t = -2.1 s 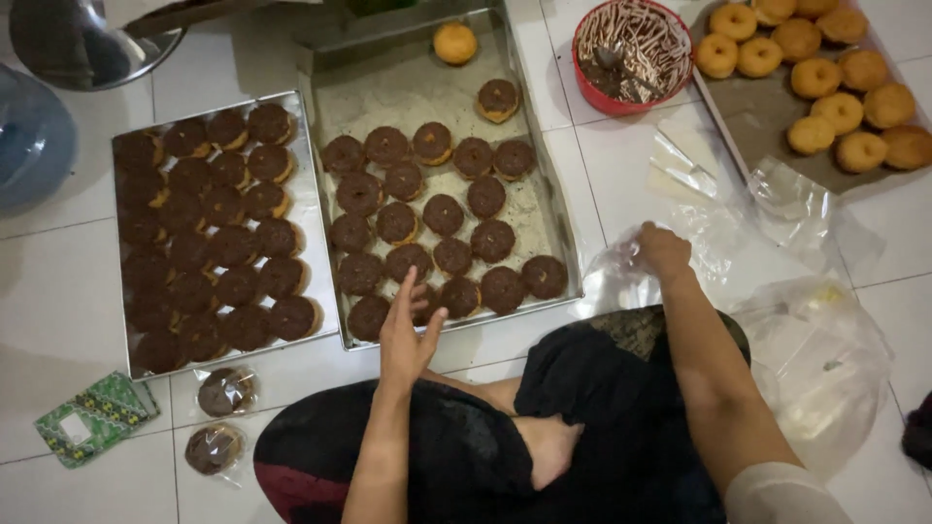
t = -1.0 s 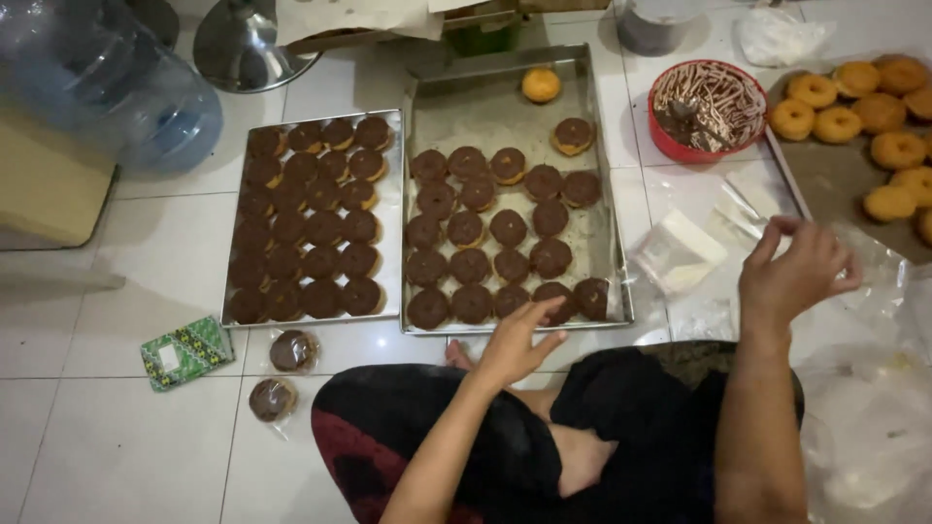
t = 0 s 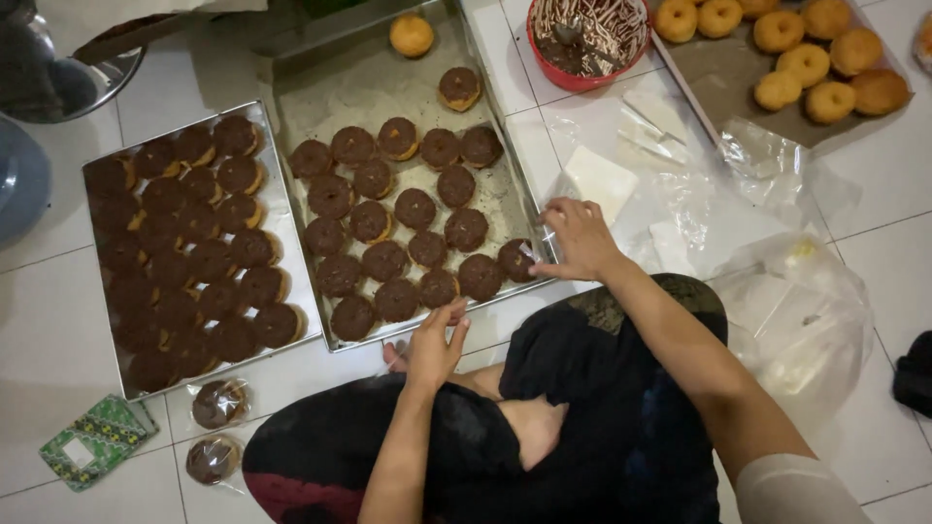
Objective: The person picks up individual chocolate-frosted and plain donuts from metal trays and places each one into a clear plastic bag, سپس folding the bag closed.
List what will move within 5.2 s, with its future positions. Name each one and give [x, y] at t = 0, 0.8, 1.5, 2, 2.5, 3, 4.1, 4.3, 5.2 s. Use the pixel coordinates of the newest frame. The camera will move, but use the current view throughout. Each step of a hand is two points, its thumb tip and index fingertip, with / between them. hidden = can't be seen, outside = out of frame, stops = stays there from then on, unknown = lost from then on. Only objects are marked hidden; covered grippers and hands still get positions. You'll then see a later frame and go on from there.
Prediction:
small clear plastic bag: [539, 247] [734, 179] [474, 354] [457, 445] [445, 361] [410, 395] [425, 384] [420, 366] [330, 317]
left hand: [468, 322]/[466, 304] [470, 322]/[469, 304] [472, 320]/[462, 299] [411, 343]/[425, 350] [437, 399]/[411, 330] [472, 394]/[468, 374] [387, 367]/[367, 319] [381, 335]/[399, 310] [262, 300]/[281, 289]
right hand: [528, 274]/[545, 221] [711, 163]/[714, 168] [512, 295]/[507, 275] [514, 425]/[475, 388] [458, 383]/[447, 377] [464, 412]/[448, 386] [433, 445]/[406, 395] [426, 429]/[390, 382] [451, 148]/[450, 138]

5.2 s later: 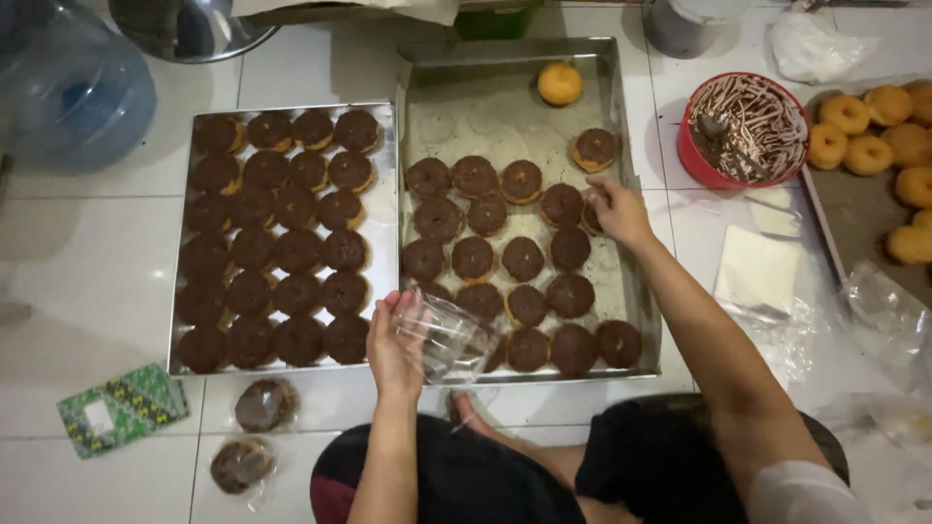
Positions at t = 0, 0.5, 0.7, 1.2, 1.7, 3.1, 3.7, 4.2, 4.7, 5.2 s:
small clear plastic bag: [449, 341] [440, 335] [438, 335] [429, 327] [464, 328] [445, 340] [454, 343] [456, 334] [472, 331] [481, 331]
chocolate-frosted donut: [562, 205] [562, 205] [549, 213] [573, 222] [575, 343] [628, 284] [631, 291] stops
chocolate-frosted donut: [569, 295] [569, 295] [569, 295] [569, 295] [569, 295] [569, 295] [565, 285] [587, 288] [544, 354] [548, 353]
left hand: [377, 301]/[395, 294] [374, 293]/[395, 289] [375, 291]/[396, 287] [354, 296]/[374, 290] [378, 327]/[399, 309] [350, 347]/[372, 327] [355, 345]/[379, 323] [363, 337]/[390, 316] [377, 330]/[401, 308] [387, 326]/[410, 303]
right hand: [589, 199]/[587, 189] [575, 192]/[563, 197] [568, 194]/[557, 189] [601, 222]/[596, 193] [598, 341]/[600, 317] [605, 295]/[607, 290] [583, 293]/[585, 285] [606, 302]/[616, 289] [562, 371]/[568, 349] [558, 372]/[568, 352]

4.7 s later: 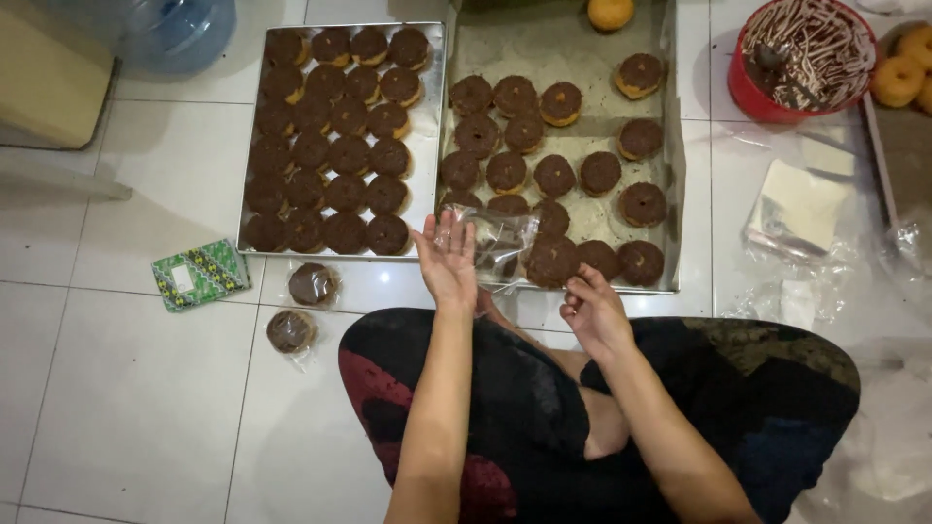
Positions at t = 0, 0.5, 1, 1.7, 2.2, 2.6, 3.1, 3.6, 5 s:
small clear plastic bag: [491, 243] [498, 243] [510, 247] [505, 238] [516, 243] [527, 234] [544, 262] [537, 284] [618, 365]
chocolate-frosted donut: [552, 261] [554, 257] [528, 255] [493, 240] [494, 239] [510, 245] [545, 273] [535, 298] [624, 377]
left hand: [408, 232]/[430, 219] [416, 228]/[438, 214] [425, 222]/[450, 201] [476, 231]/[481, 204] [479, 245]/[470, 203] [510, 252]/[488, 208] [511, 249]/[526, 236] [507, 248]/[512, 251] [625, 334]/[614, 322]
right hand: [568, 283]/[577, 266] [564, 282]/[576, 267] [544, 276]/[557, 265] [563, 254]/[558, 230] [583, 241]/[563, 251] [533, 267]/[513, 249] [547, 291]/[553, 258] [557, 274]/[571, 241] [639, 307]/[642, 284]

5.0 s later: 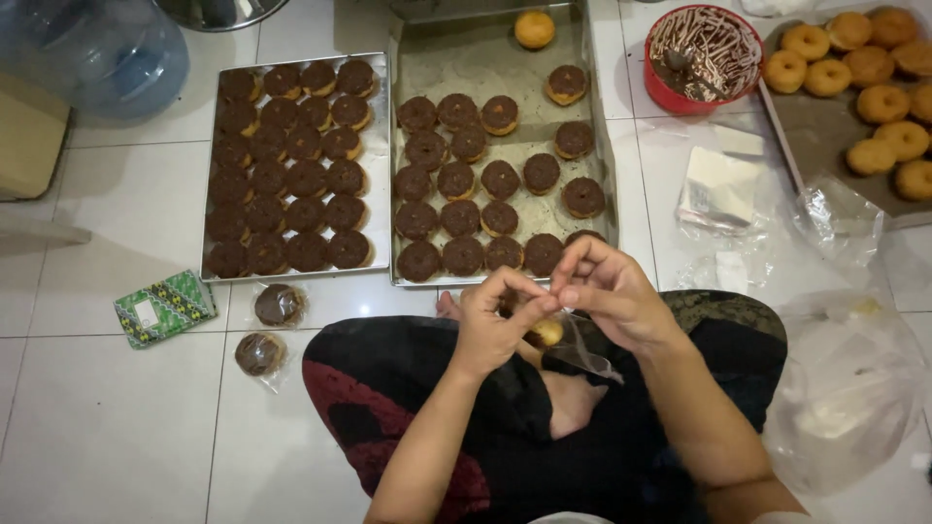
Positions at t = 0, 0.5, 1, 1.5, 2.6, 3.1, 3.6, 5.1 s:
small clear plastic bag: [553, 329] [504, 305] [509, 333] [451, 299] [354, 351] [355, 350] [353, 346] [292, 349]
chocolate-frosted donut: [540, 327] [494, 313] [495, 336] [451, 310] [355, 344] [356, 341] [353, 341] [290, 346]
thin plastic adhesive backing strip: [585, 349] [521, 286] hidden hidden hidden hidden hidden [424, 370]
left hand: [555, 299]/[545, 290] [527, 306]/[517, 299] [504, 316]/[494, 311] [392, 288]/[390, 292] [315, 393]/[313, 403] [312, 383]/[309, 397] [303, 375]/[302, 387] [264, 336]/[264, 351]
right hand: [567, 274]/[569, 254] [528, 298]/[526, 264] [509, 322]/[498, 278] [689, 204]/[699, 178] [375, 334]/[373, 336] [381, 343]/[385, 341] [382, 324]/[384, 322] [396, 312]/[392, 307]

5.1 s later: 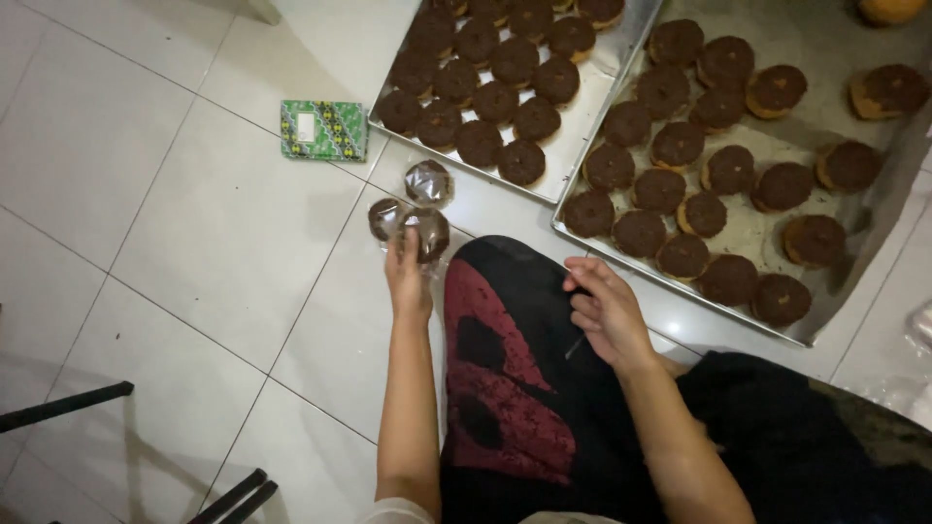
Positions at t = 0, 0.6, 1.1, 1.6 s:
small clear plastic bag: [424, 237] [463, 227] [409, 214] [409, 214]
chocolate-frosted donut: [424, 234] [463, 227] [409, 212] [409, 212]
thin plastic adhesive backing strip: [575, 346] [577, 350] [597, 332] hidden
left hand: [419, 222]/[404, 230] [490, 229]/[470, 193] [486, 213]/[468, 182] [739, 347]/[714, 361]
right hand: [575, 271]/[569, 261] [583, 274]/[576, 264] [681, 260]/[648, 254] [747, 337]/[730, 307]

